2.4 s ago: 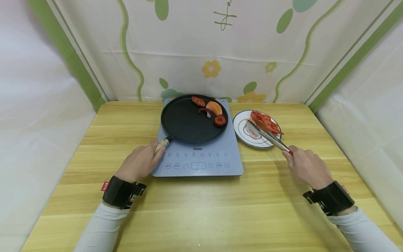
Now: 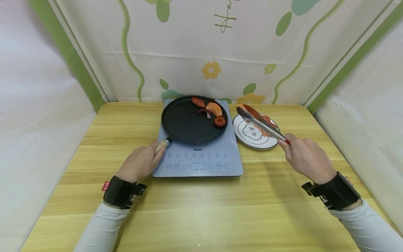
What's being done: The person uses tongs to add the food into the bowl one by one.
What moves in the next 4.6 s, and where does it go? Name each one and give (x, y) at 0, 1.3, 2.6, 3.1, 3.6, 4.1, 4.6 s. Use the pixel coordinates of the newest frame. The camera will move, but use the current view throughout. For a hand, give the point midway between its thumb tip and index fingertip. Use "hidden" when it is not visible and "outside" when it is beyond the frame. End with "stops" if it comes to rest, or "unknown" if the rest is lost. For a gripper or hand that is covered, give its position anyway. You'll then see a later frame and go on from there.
metal tongs with red handle: (268, 129) (263, 127) (248, 132) (241, 133) (236, 135) (234, 137) (233, 137)
orange salmon strip: (246, 112) (237, 108) (221, 115) (215, 118) (210, 121) (208, 124) (207, 126)
right hand: (284, 145) (280, 145) (268, 149) (260, 150) (255, 151) (251, 153) (250, 154)

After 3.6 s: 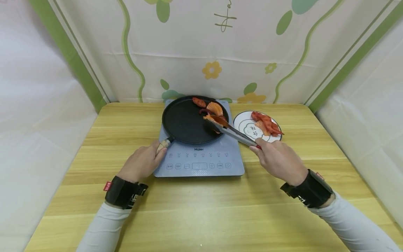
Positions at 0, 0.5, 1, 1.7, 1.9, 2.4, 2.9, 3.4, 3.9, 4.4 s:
metal tongs with red handle: (237, 135) (235, 137) (234, 137) (234, 137) (234, 137) (234, 137) (236, 135) (238, 133) (245, 133) (254, 136)
right hand: (256, 151) (252, 153) (251, 153) (251, 152) (251, 152) (251, 152) (252, 150) (255, 148) (260, 144) (269, 153)

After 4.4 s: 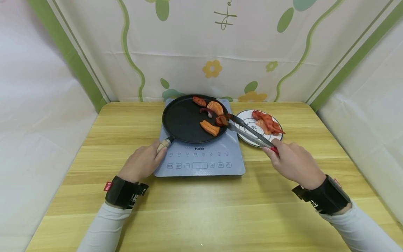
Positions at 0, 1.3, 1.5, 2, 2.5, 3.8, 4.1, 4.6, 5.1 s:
metal tongs with red handle: (254, 135) (270, 138) (271, 138) (278, 138) (282, 139) (286, 137) (286, 136) (287, 131) (284, 128)
right hand: (270, 152) (288, 160) (291, 159) (298, 158) (300, 159) (303, 158) (303, 154) (306, 147) (302, 143)

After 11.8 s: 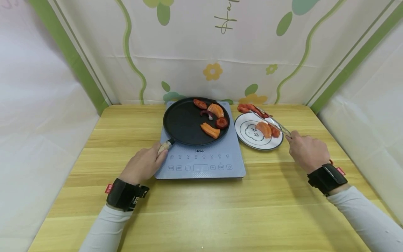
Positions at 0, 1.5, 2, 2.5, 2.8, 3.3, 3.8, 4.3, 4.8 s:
metal tongs with red handle: (280, 127) (276, 125) (273, 125) (270, 124) (268, 124) (264, 124) (258, 125) (253, 124) (248, 123)
red toy lobster: (253, 110) (247, 106) (244, 107) (241, 106) (238, 106) (234, 107) (227, 108) (221, 110) (215, 110)
right hand: (295, 142) (290, 140) (289, 139) (286, 139) (284, 139) (280, 138) (273, 134) (270, 137) (263, 134)

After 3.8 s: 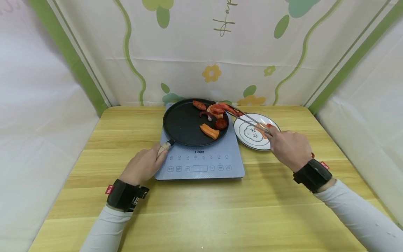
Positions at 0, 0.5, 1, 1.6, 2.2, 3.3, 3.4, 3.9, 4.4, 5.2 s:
metal tongs with red handle: (256, 125) (251, 125) (247, 124) (241, 123) (231, 120) (215, 116) (214, 116) (208, 116) stops
red toy lobster: (226, 109) (220, 111) (214, 111) (208, 111) (199, 109) (184, 111) (183, 112) (178, 113) stops
right hand: (271, 135) (268, 138) (261, 135) (256, 135) (246, 129) (229, 124) (228, 123) (220, 122) (217, 122) (218, 118)

